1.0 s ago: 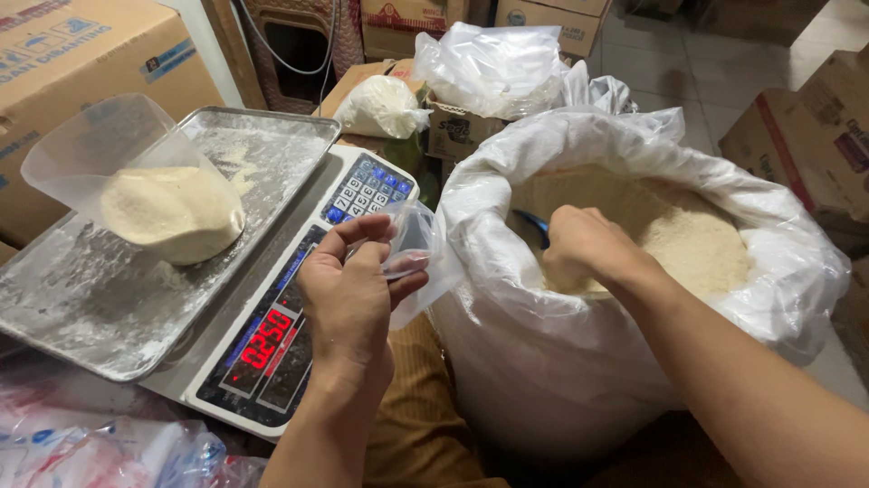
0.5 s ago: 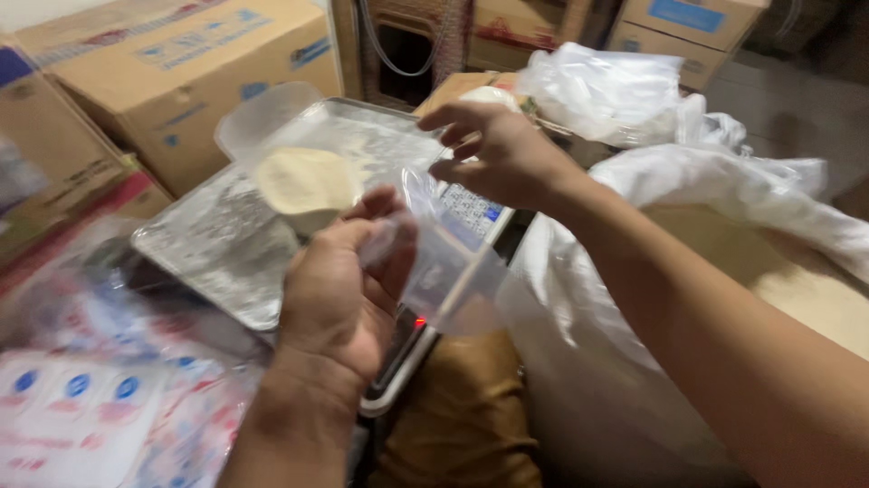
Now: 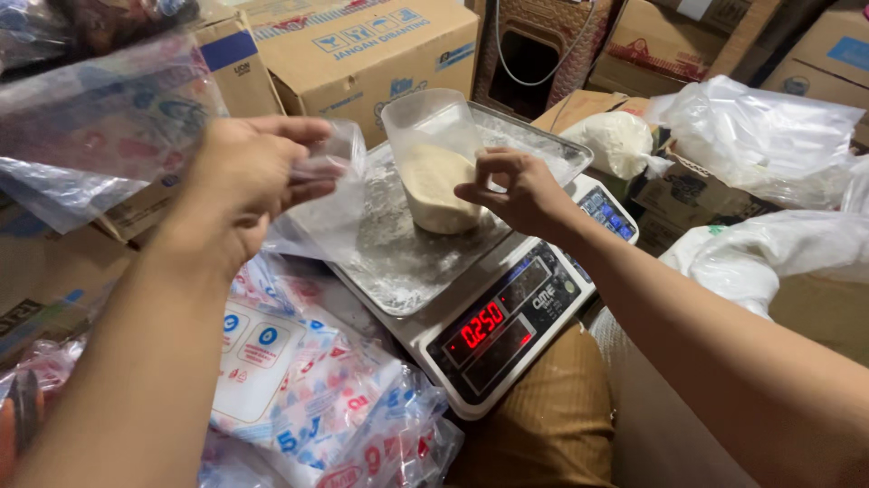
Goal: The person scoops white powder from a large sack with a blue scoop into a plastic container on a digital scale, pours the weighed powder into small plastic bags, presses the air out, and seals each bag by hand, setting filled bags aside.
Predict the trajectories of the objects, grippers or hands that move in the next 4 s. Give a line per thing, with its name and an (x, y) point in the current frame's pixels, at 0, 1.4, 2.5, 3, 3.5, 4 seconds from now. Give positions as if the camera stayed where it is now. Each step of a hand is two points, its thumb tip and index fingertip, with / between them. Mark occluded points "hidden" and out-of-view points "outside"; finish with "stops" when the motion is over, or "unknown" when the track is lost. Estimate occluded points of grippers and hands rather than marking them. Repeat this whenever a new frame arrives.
clear plastic measuring container: (434, 160) (393, 78) (566, 22) (852, 218) outside outside
small clear plastic bag: (323, 197) (331, 192) (440, 170) (618, 209) (743, 314) (729, 333)
left hand: (303, 148)/(324, 133) (343, 105)/(365, 118) (406, 100)/(437, 64) (595, 139)/(628, 92) (726, 268)/(764, 218) (711, 302)/(743, 251)
right hand: (454, 193)/(483, 195) (387, 40)/(337, 47) (598, 41)/outside outside outside (853, 355)/outside

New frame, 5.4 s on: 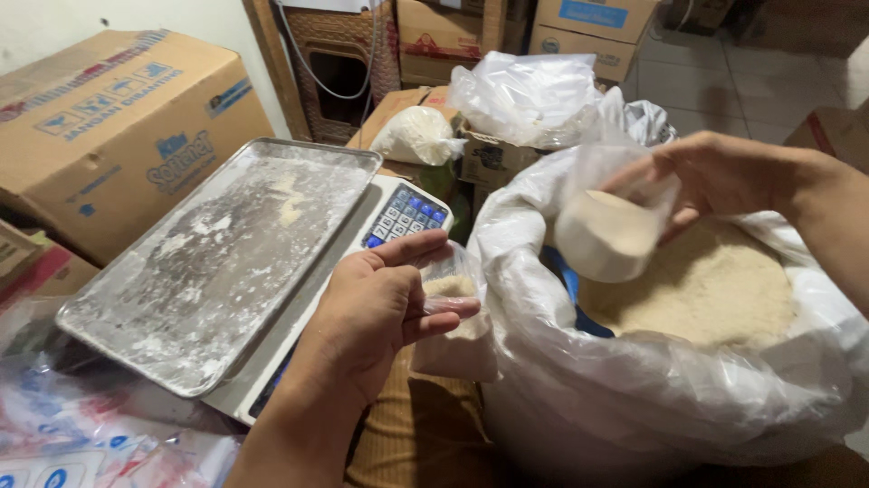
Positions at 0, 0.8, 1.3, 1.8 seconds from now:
clear plastic measuring container: (615, 210) (223, 198) (189, 207) (189, 207)
small clear plastic bag: (454, 314) (410, 332) (407, 316) (425, 326)
left hand: (416, 300)/(445, 241) (383, 308)/(408, 265) (397, 291)/(376, 262) (398, 316)/(382, 325)
right hand: (639, 154)/(612, 189) (263, 184)/(289, 177) (417, 304)/(414, 293) (436, 292)/(421, 273)

